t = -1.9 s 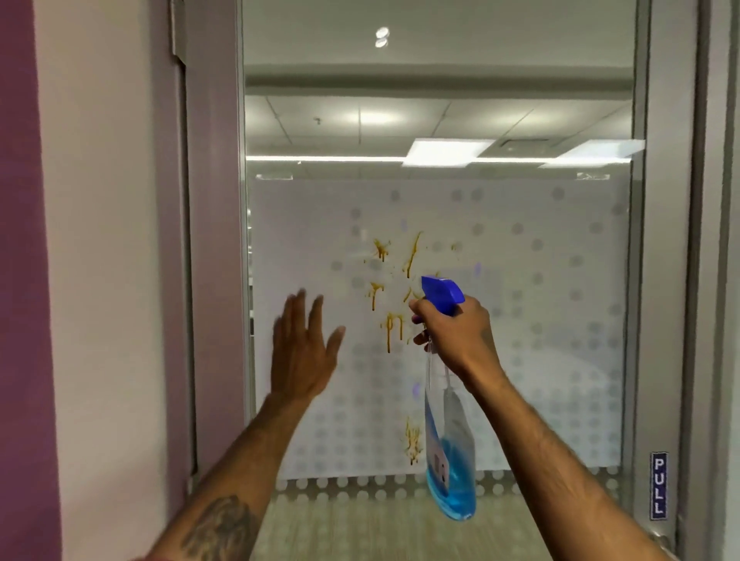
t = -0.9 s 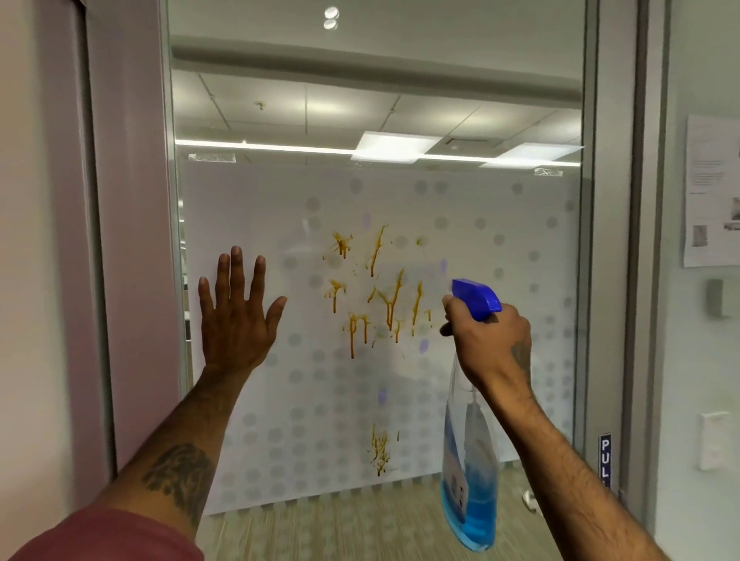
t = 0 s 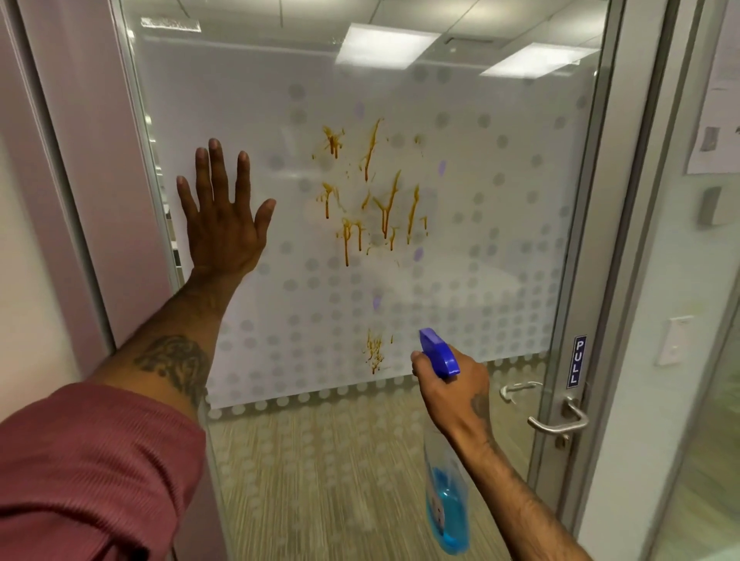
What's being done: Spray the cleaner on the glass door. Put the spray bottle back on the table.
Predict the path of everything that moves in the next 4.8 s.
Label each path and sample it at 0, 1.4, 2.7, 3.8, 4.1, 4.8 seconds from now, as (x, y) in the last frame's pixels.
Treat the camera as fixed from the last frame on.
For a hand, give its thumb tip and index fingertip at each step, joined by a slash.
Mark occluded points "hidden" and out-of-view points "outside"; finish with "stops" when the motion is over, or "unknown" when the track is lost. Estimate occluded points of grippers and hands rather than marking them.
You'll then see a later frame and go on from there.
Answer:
left hand: (270, 200)/(237, 151) outside unknown

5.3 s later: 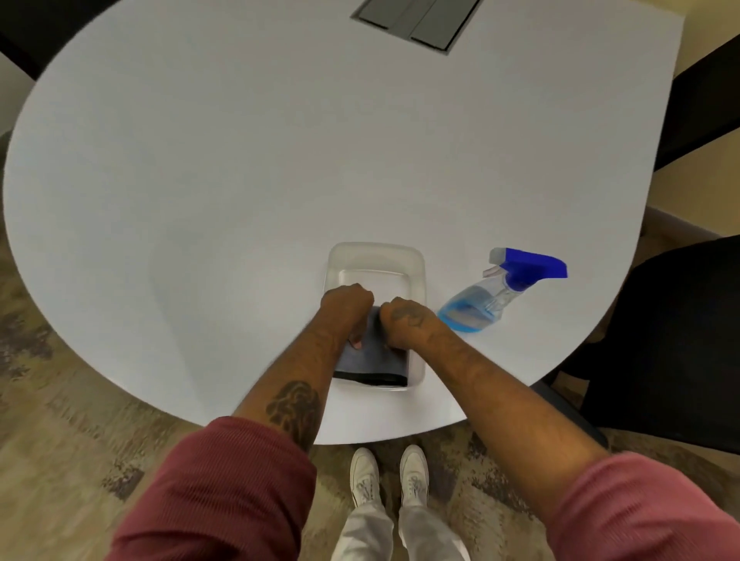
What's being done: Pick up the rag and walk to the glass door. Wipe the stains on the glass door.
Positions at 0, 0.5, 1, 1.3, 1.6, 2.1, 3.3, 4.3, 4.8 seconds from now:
folded gray rag with black edging: (375, 349) (381, 338) (264, 392) hidden hidden hidden hidden hidden hidden
left hand: (360, 351)/(357, 315) (369, 334)/(368, 301) (256, 358)/(209, 263) unknown
right hand: (383, 341)/(387, 325) (391, 338)/(392, 307) (251, 388)/(254, 338) unknown

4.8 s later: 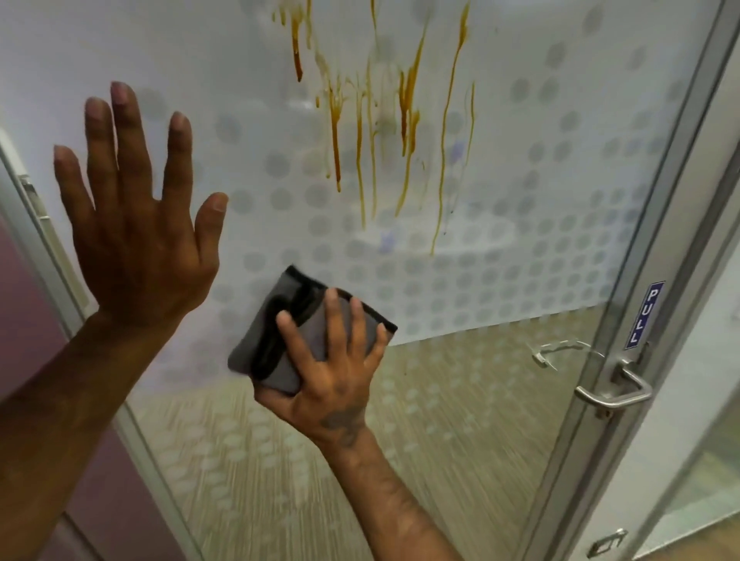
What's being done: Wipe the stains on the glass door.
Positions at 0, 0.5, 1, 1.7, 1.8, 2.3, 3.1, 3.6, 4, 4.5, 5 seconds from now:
folded gray rag with black edging: (309, 331) (473, 334) (407, 323) (371, 259) (433, 217) (376, 142) (565, 43) (398, 10) outside outside (326, 214)
left hand: (206, 188)/(156, 109) (207, 191)/(155, 112) (209, 192)/(156, 114) (212, 193)/(160, 114) (213, 192)/(159, 112) (212, 197)/(164, 121) stops
right hand: (251, 363)/(284, 302) (446, 340)/(495, 321) (375, 317)/(428, 303) (324, 294)/(346, 228) (386, 243)/(430, 185) (318, 170)/(357, 95) (535, 1)/outside (342, 63)/outside outside outside (324, 277)/(276, 207)

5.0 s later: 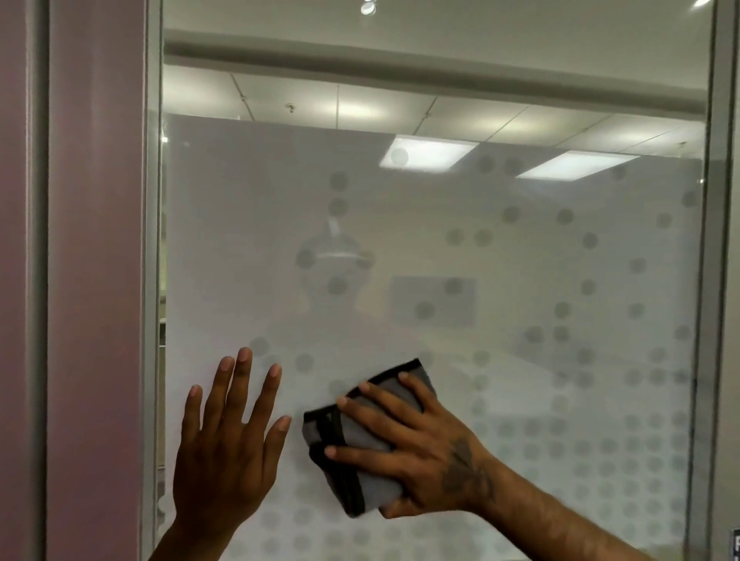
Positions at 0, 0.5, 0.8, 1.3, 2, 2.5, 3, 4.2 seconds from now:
folded gray rag with black edging: (370, 437) (554, 294) (517, 223) (347, 349) (568, 335) (382, 436) (602, 383) (591, 436)
right hand: (363, 498)/(331, 433) (520, 299)/(572, 265) (476, 210)/(543, 189) (320, 389)/(313, 322) (529, 328)/(587, 315) (346, 466)/(353, 402) (564, 383)/(621, 363) (552, 427)/(606, 414)

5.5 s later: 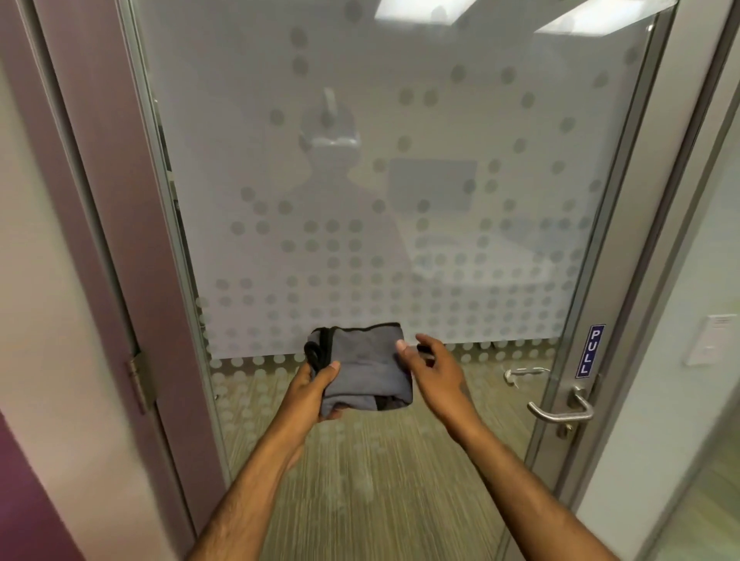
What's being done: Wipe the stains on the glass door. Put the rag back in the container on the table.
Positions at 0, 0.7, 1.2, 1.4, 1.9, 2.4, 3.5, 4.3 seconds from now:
folded gray rag with black edging: (361, 368) (393, 391) (586, 447) outside hidden hidden hidden hidden
left hand: (336, 364)/(340, 357) (368, 366)/(371, 368) (554, 409)/(557, 412) outside unknown
right hand: (401, 340)/(408, 332) (413, 382)/(411, 378) (618, 445)/(617, 435) outside unknown

